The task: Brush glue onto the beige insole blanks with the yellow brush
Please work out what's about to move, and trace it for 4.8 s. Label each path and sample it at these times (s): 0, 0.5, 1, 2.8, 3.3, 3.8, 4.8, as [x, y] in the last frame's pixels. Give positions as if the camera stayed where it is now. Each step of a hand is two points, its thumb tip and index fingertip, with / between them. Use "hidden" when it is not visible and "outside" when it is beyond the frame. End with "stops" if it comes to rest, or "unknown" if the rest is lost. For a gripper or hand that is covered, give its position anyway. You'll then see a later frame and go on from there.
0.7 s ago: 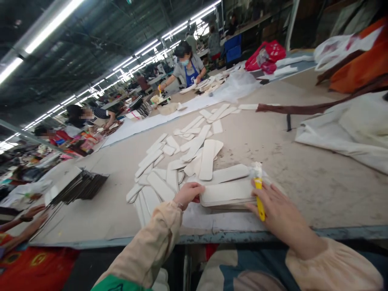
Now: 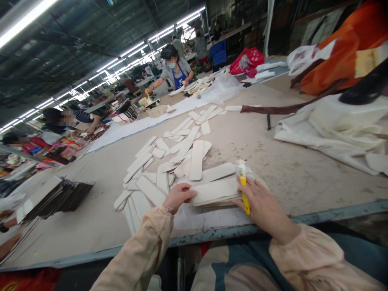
yellow glue brush: [244, 192] [252, 182] [261, 187] hidden [265, 198] [227, 201] [284, 192]
beige insole with white pad: [218, 192] [220, 188] [220, 199] hidden [120, 212] stops
left hand: [198, 192]/[194, 191] [200, 183]/[193, 169] [209, 179]/[206, 171] unknown
right hand: [236, 202]/[240, 194] [240, 188]/[245, 184] [243, 192]/[251, 186] unknown

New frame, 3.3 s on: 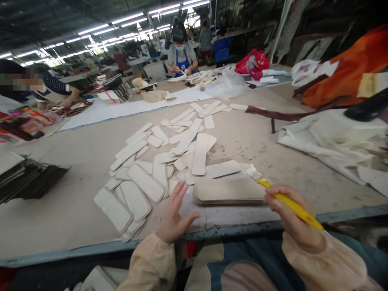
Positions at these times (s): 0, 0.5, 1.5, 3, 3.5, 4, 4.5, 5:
yellow glue brush: [285, 200] [242, 200] [300, 194] [317, 200] [328, 204] [339, 208] [333, 202] [312, 164]
white insole pad: hidden hidden hidden hidden hidden hidden [190, 134] [237, 164]
left hand: [192, 211]/[183, 187] [206, 201]/[198, 178] [204, 200]/[194, 176] [204, 200]/[196, 178] [196, 187]/[194, 171] [200, 174]/[201, 173] [190, 146]/[190, 149] [203, 161]/[201, 159]
right hand: [273, 200]/[270, 193] [235, 199]/[230, 197] [289, 191]/[285, 189] [302, 197]/[296, 194] unknown

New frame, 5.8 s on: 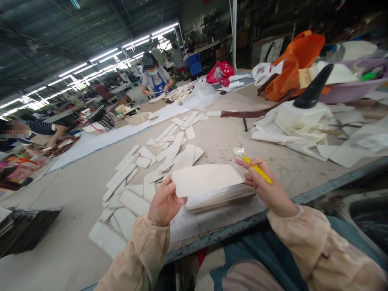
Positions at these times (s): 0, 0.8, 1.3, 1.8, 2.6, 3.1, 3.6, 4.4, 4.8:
yellow glue brush: [255, 167] [259, 175] [254, 176] [252, 177] [251, 178] [223, 197] [253, 180] [272, 171] [282, 169]
white insole pad: [208, 179] [217, 189] [216, 191] [215, 193] [214, 191] [214, 191] [214, 191] [224, 194] [251, 216]
beige insole blank: [219, 196] [219, 196] [219, 196] [219, 196] [219, 196] [219, 196] [218, 191] [231, 194] [260, 216]
left hand: [175, 185]/[180, 177] [184, 199]/[184, 203] [186, 200]/[185, 204] [187, 200]/[185, 203] [188, 199]/[185, 205] [189, 197]/[185, 204] [189, 197]/[185, 192] [199, 211]/[199, 203] [243, 242]/[248, 241]
right hand: [250, 169]/[251, 167] [245, 178]/[251, 174] [243, 181]/[246, 177] [244, 182]/[245, 177] [245, 180]/[245, 177] [217, 210]/[219, 200] [243, 184]/[247, 178] [256, 174]/[265, 170] [263, 171]/[273, 168]

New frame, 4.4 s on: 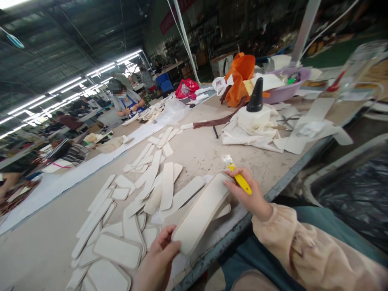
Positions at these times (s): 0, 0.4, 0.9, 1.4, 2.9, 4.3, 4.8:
yellow glue brush: [239, 177] [245, 174] [247, 172] [248, 172] [248, 174] hidden [228, 195]
white insole pad: [202, 213] [233, 230] [238, 228] [236, 224] [239, 226] outside outside
beige insole blank: [203, 214] [232, 230] [237, 227] [236, 224] [239, 226] outside outside
left hand: [180, 240]/[181, 229] [229, 260]/[236, 256] [235, 257]/[242, 257] [242, 272]/[243, 257] [239, 242]/[240, 234] outside/[88, 284] [109, 281]/[90, 277]
right hand: [227, 183]/[234, 177] [230, 180]/[239, 174] [233, 177]/[241, 172] stops

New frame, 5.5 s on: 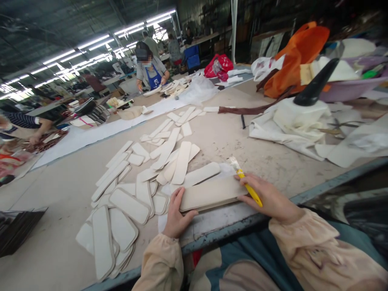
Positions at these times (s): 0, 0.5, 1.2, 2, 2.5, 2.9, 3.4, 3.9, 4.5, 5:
yellow glue brush: [247, 184] [231, 196] [236, 196] [208, 209] [269, 194] [265, 192] [281, 193] [298, 193] [277, 168] [248, 171]
white insole pad: [182, 162] [182, 162] [182, 162] [182, 162] [182, 162] [182, 162] [182, 162] [182, 158] [224, 181] [212, 188]
left hand: [194, 209]/[183, 188] [191, 210]/[177, 187] [192, 210]/[176, 186] [193, 211]/[174, 185] [191, 209]/[177, 186] [191, 208]/[176, 186] [174, 188]/[171, 181] [181, 178]/[179, 181] [190, 187]/[194, 186] [186, 197]/[180, 189]
right hand: [242, 196]/[240, 188] [226, 198]/[224, 198] [228, 193]/[231, 201] [201, 208]/[205, 218] [260, 189]/[264, 201] [261, 191]/[261, 198] unknown

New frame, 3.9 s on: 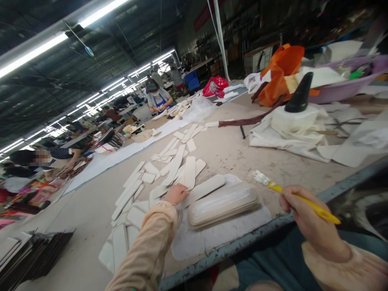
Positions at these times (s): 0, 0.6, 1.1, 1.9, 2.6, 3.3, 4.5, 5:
yellow glue brush: [297, 198] [271, 175] [249, 180] [248, 183] [249, 195] [261, 185] [272, 173] [272, 169]
white insole pad: [190, 173] [226, 192] [219, 200] [218, 204] [217, 205] [220, 203] [262, 210] [273, 228]
beige insole blank: [223, 205] [223, 205] [223, 205] [223, 205] [223, 205] [221, 206] [264, 210] [274, 228]
left hand: [190, 192]/[188, 195] [194, 198]/[199, 197] [195, 210]/[189, 202] [197, 210]/[194, 205] [196, 210]/[193, 205] [196, 210]/[196, 196] unknown
right hand: [288, 193]/[287, 199] [260, 177]/[264, 169] [238, 187]/[243, 179] [240, 190]/[240, 184] [240, 203]/[242, 195] [246, 192]/[253, 186] [254, 174]/[265, 171] [258, 172]/[267, 167]

